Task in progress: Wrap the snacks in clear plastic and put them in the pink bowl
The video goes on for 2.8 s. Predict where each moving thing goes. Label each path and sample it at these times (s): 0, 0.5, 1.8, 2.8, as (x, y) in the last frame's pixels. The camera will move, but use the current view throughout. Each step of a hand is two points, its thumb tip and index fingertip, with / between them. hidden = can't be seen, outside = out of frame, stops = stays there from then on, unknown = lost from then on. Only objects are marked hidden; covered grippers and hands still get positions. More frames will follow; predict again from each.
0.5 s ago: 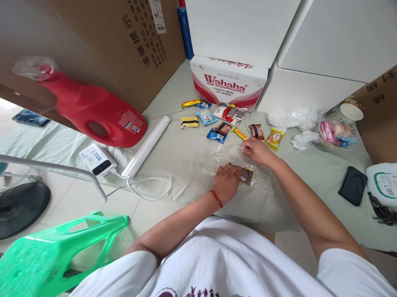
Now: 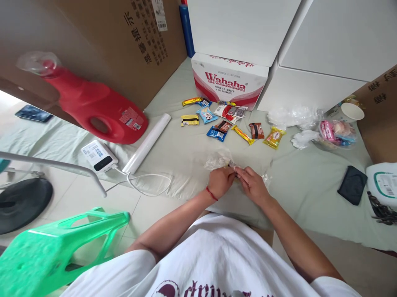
brown and gold snack packet: (234, 172) (233, 169) (240, 170) (256, 174)
clear plastic wrap sheet: (233, 167) (233, 169) (242, 171) (256, 174)
left hand: (233, 173)/(236, 176) (198, 145)/(200, 145) (237, 169)/(227, 167) (230, 190)/(236, 182)
right hand: (240, 177)/(231, 168) (233, 178)/(224, 174) (257, 171)/(258, 170) (263, 176)/(263, 167)

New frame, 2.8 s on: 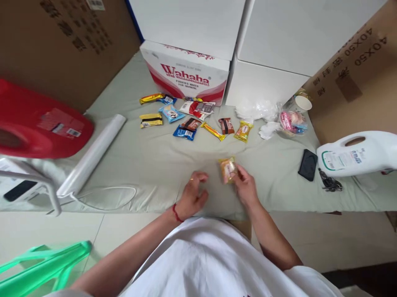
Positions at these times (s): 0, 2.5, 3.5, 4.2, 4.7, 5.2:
brown and gold snack packet: (228, 170) (291, 124) (316, 103) stops
clear plastic wrap sheet: (228, 170) (291, 124) (316, 103) stops
clear bowl with pink snacks: (293, 123) (293, 123) (274, 125) (299, 111) (299, 103) (299, 105)
left hand: (202, 191)/(207, 182) (176, 192)/(181, 192) stops
right hand: (234, 171)/(234, 162) (296, 122)/(294, 122) (267, 139)/(273, 122) (294, 121)/(296, 109) (292, 111)/(296, 104) (286, 115)/(285, 112)

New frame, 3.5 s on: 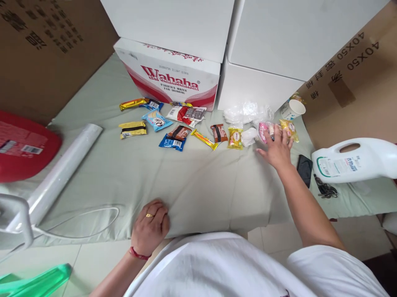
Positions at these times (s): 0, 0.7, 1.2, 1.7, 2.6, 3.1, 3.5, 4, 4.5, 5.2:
clear bowl with pink snacks: (270, 133) (295, 116) (294, 107) (295, 111) stops
clear plastic wrap sheet: hidden hidden hidden hidden (218, 182) (212, 185) (212, 182) (215, 186) (201, 195) (210, 195)
left hand: (163, 212)/(169, 212) (164, 210)/(168, 211) (163, 210)/(168, 210) (164, 211)/(169, 211) (197, 181)/(195, 181) (190, 178)/(189, 180) (205, 184)/(201, 185) (199, 191)/(197, 192) (187, 180)/(186, 187) (181, 183)/(182, 190)
right hand: (262, 147)/(268, 129) (289, 126)/(292, 114) (287, 116)/(290, 108) (282, 122)/(281, 118) (225, 185)/(228, 182) (226, 195)/(227, 191) (222, 196)/(224, 196) (230, 178)/(234, 174) (209, 190)/(210, 188) (222, 178)/(224, 167)

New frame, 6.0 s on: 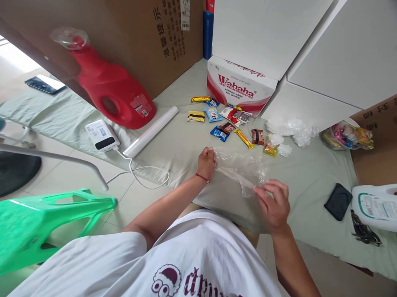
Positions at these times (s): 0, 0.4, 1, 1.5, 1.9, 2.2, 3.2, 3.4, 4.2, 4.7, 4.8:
clear plastic wrap sheet: (241, 171) (236, 177) (245, 180) (246, 184) (247, 187) (243, 183) (236, 181) stops
yellow and orange snack bar: (244, 139) (244, 139) (244, 139) (244, 139) (244, 139) (244, 139) (244, 139) (240, 135) (218, 124) hidden hidden
left hand: (213, 146)/(213, 154) (198, 165)/(195, 158) (232, 150)/(228, 155) (208, 152)/(207, 149) (230, 174)/(234, 167) (222, 161)/(237, 161) (220, 166)/(221, 153) stops
right hand: (256, 189)/(251, 189) (281, 203)/(276, 194) (267, 184)/(273, 180) unknown

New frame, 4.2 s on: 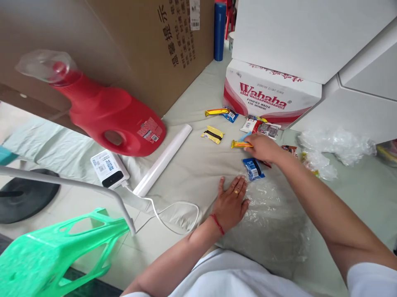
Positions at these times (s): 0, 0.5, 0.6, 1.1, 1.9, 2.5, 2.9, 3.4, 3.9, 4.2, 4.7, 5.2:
clear plastic wrap sheet: (273, 219) (273, 219) (273, 219) (273, 219) (273, 219) (273, 219) (273, 219) (265, 214) (264, 195) (263, 197) (266, 205) (266, 213)
yellow and orange snack bar: (242, 144) hidden hidden hidden hidden (265, 231) (269, 230) (283, 243) (283, 243) (283, 243) (283, 243) (263, 235)
yellow snack bar: (216, 111) (211, 115) (223, 111) (247, 119) (251, 118) (262, 215) (264, 215) (274, 220) (274, 220) (274, 220) (274, 220) (268, 217)
yellow and black snack bar: hidden hidden hidden hidden (253, 115) (260, 205) (262, 207) (269, 209) (269, 209) (269, 209) (269, 209) (267, 212)
left hand: (249, 202)/(248, 183) (248, 201)/(247, 183) (248, 201)/(248, 184) (248, 201)/(248, 184) (247, 201)/(247, 184) (247, 202)/(248, 186) (244, 200)/(245, 184) (231, 251)/(234, 237) (238, 187)/(234, 181) (237, 189)/(232, 175) (235, 189)/(233, 189) (232, 191)/(231, 192)
right hand: (243, 146)/(244, 142) (221, 113)/(217, 111) (235, 114)/(230, 109) (259, 120)/(256, 121) (266, 119)/(262, 118) (263, 228)/(263, 202) (267, 225)/(265, 208) (300, 264)/(294, 260) (298, 212)/(297, 214) (288, 189)/(287, 179) (281, 196)/(276, 195) (259, 242)/(253, 213)

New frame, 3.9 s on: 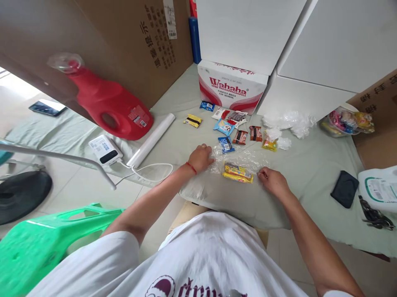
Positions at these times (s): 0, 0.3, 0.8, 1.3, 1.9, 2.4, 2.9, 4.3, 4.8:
clear plastic wrap sheet: (237, 166) (236, 167) (236, 171) (235, 175) (239, 175) (244, 181) (237, 177) (304, 168) (335, 139)
yellow and orange snack bar: (238, 177) (238, 177) (238, 177) (224, 179) (226, 178) (241, 185) (237, 183) (306, 170) (335, 140)
yellow snack bar: (238, 172) (238, 172) (238, 172) (233, 174) (231, 173) (242, 179) (238, 176) (305, 166) (334, 138)
yellow and black snack bar: (234, 167) (234, 167) (234, 167) (234, 171) (232, 170) (242, 174) (238, 172) (303, 164) (333, 137)
left hand: (213, 159)/(211, 155) (213, 161)/(210, 151) (212, 161)/(210, 161) (208, 161)/(208, 162) (218, 170)/(216, 171) (233, 175)/(233, 177) (232, 175)/(234, 173) (227, 185)/(232, 177) (211, 178)/(216, 175)
right hand: (260, 173)/(261, 176) (251, 155)/(252, 149) (242, 156)/(240, 159) (227, 192)/(224, 174) (227, 200)/(222, 192) (257, 177)/(260, 171) (242, 176)/(244, 179) (308, 169)/(312, 175) (340, 141)/(341, 140)

